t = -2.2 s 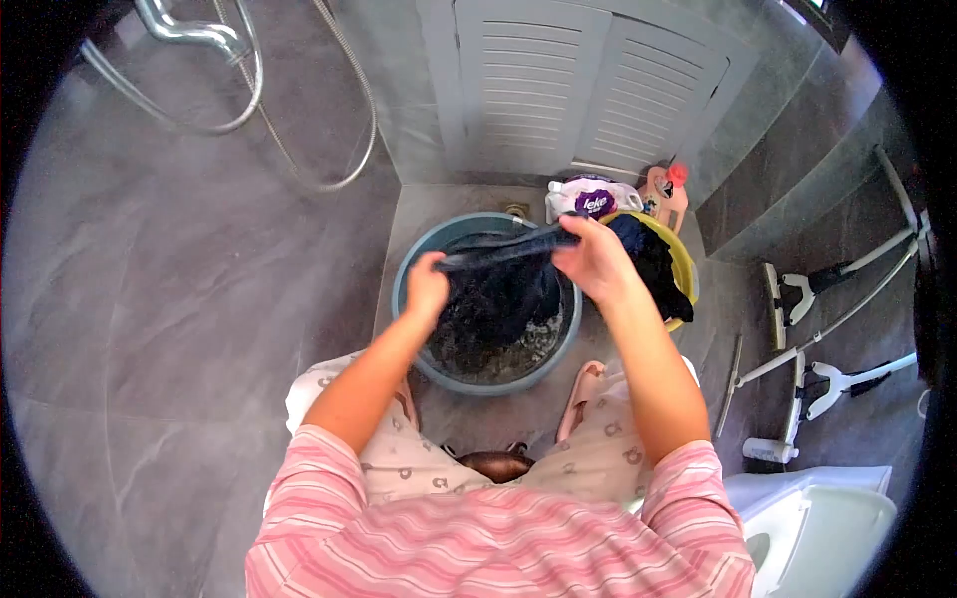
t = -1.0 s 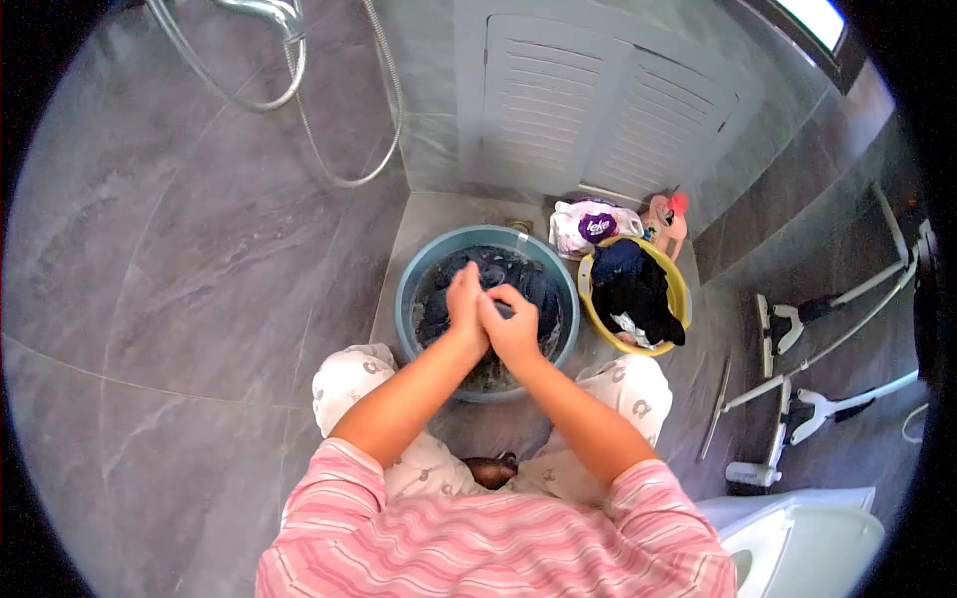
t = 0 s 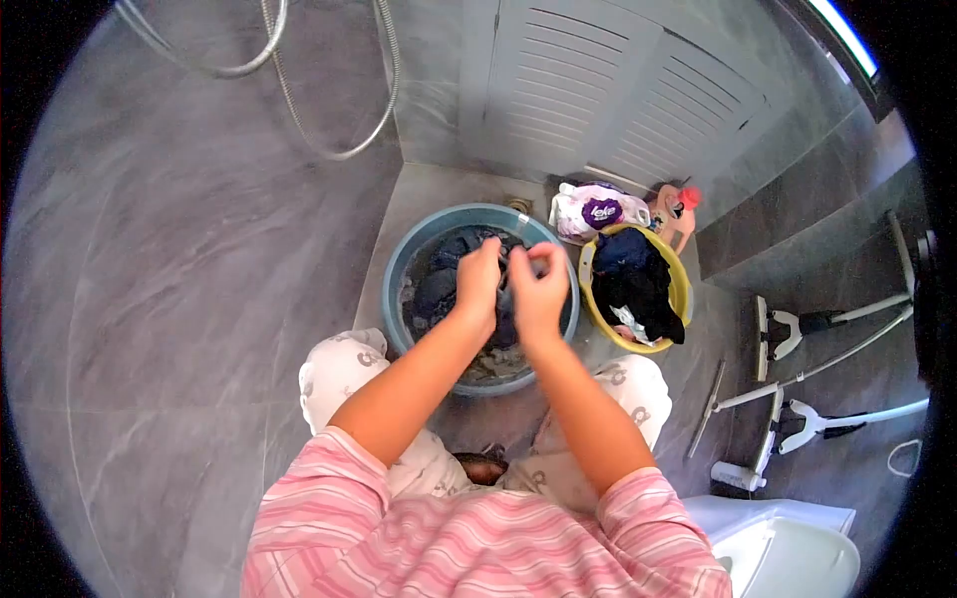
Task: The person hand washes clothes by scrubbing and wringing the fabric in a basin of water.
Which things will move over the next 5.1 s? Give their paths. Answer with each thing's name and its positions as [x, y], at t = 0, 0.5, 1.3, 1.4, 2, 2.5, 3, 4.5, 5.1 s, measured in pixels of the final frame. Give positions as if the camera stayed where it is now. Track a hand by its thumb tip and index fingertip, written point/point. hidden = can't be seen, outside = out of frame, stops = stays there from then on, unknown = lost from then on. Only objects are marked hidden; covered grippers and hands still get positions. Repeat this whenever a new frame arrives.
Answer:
dark blue wet garment: [499, 280] [494, 287] [485, 297] [489, 294] [487, 290] [484, 298] [492, 299] [479, 309] [496, 317]
left hand: [499, 238]/[508, 259] [490, 258]/[510, 271] [474, 244]/[482, 265] [474, 250]/[483, 268] [481, 258]/[490, 277] [485, 267]/[493, 283] [482, 268]/[496, 281] [462, 260]/[468, 281] [489, 265]/[487, 286]
right hand: [514, 254]/[530, 254] [505, 251]/[520, 254] [469, 308]/[482, 296] [470, 308]/[484, 295] [490, 300]/[499, 292] [499, 285]/[511, 279] [498, 278]/[525, 262] [481, 296]/[508, 281] [521, 258]/[535, 263]

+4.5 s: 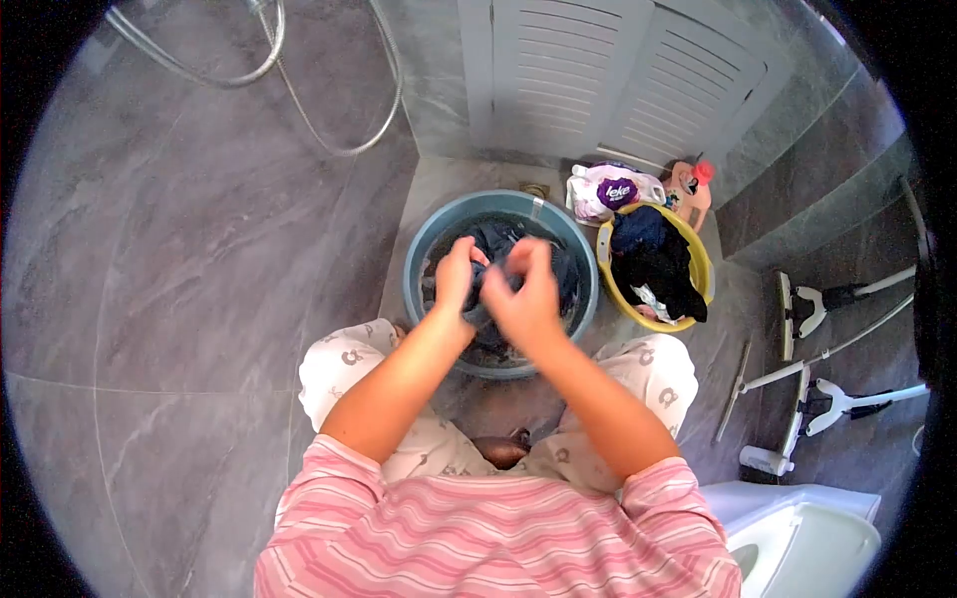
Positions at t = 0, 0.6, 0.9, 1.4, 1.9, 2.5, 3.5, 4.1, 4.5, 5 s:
dark blue wet garment: [490, 284] [508, 291] [491, 289] [497, 285] [492, 288] [504, 280] [503, 269] [488, 260] [483, 253] [487, 266]
left hand: [471, 238]/[479, 258] [499, 240]/[498, 261] [472, 237]/[480, 258] [482, 250]/[494, 260] [482, 244]/[488, 268] [498, 341]/[493, 292] [503, 230]/[512, 227] [469, 248]/[493, 259] [468, 210]/[486, 227] [476, 236]/[485, 257]
right hand: [491, 270]/[517, 253] [530, 230]/[546, 236] [498, 262]/[517, 262] [505, 250]/[524, 254] [505, 253]/[519, 267] [531, 247]/[546, 233] [519, 290]/[514, 252] [469, 287]/[497, 293] [468, 273]/[485, 282] [472, 287]/[488, 299]

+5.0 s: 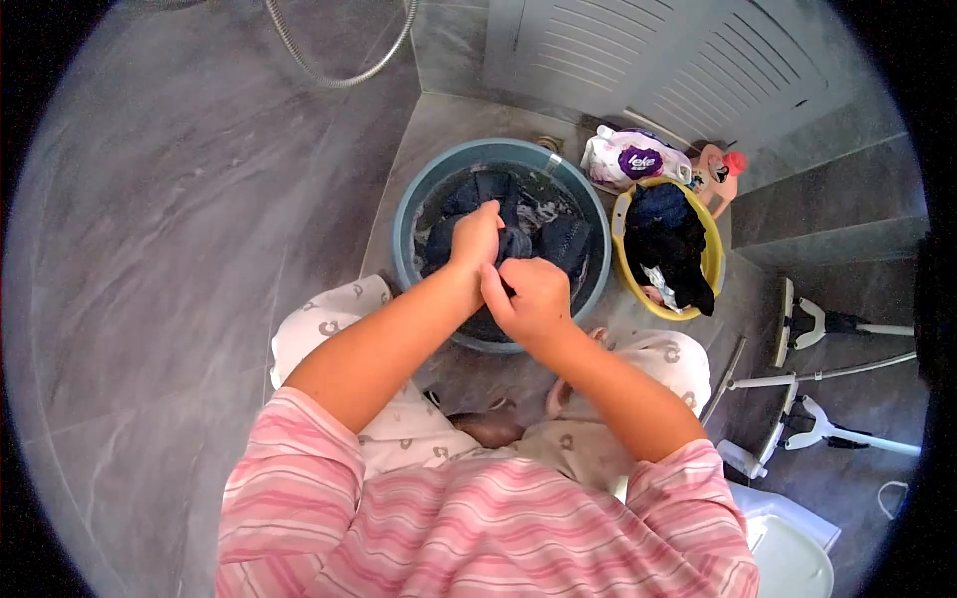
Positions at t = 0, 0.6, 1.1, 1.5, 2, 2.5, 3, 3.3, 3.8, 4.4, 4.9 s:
dark blue wet garment: [508, 244] [503, 244] [517, 247] [520, 240] [519, 244] [514, 253] [510, 263] [523, 257] [572, 274] [535, 249] [525, 228]
left hand: [496, 201]/[503, 227] [500, 221]/[523, 239] [515, 205]/[526, 220] [504, 183]/[509, 203] [512, 194]/[522, 209] [516, 204]/[527, 218] [520, 202]/[529, 214] [518, 192]/[533, 204] [582, 312]/[584, 283] [541, 236]/[534, 197] [502, 163]/[524, 179]
right hand: [490, 272]/[508, 288] [509, 244]/[520, 261] [529, 226]/[536, 246] [506, 262]/[521, 278] [520, 251]/[530, 269] [513, 260]/[529, 278] [524, 240]/[529, 259] [563, 195]/[556, 223] [672, 191]/[648, 211] [561, 225]/[554, 209] [511, 257]/[538, 248]

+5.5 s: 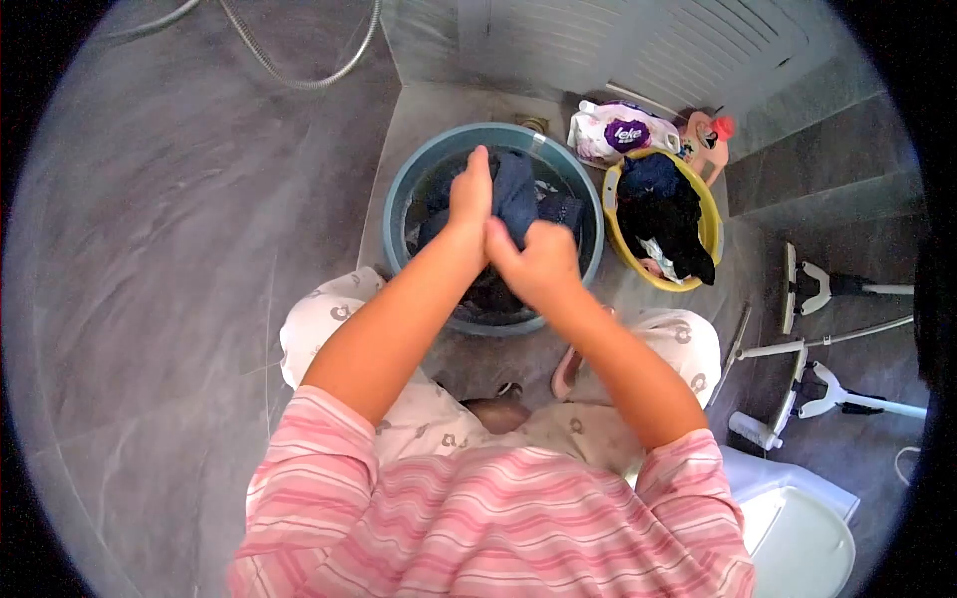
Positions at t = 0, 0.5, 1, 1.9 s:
left hand: [482, 148]/[505, 165] [507, 173]/[524, 185] [501, 164]/[522, 179] [487, 172]/[486, 154]
right hand: [497, 228]/[518, 239] [529, 194]/[530, 215] [517, 210]/[526, 226] [568, 154]/[571, 158]

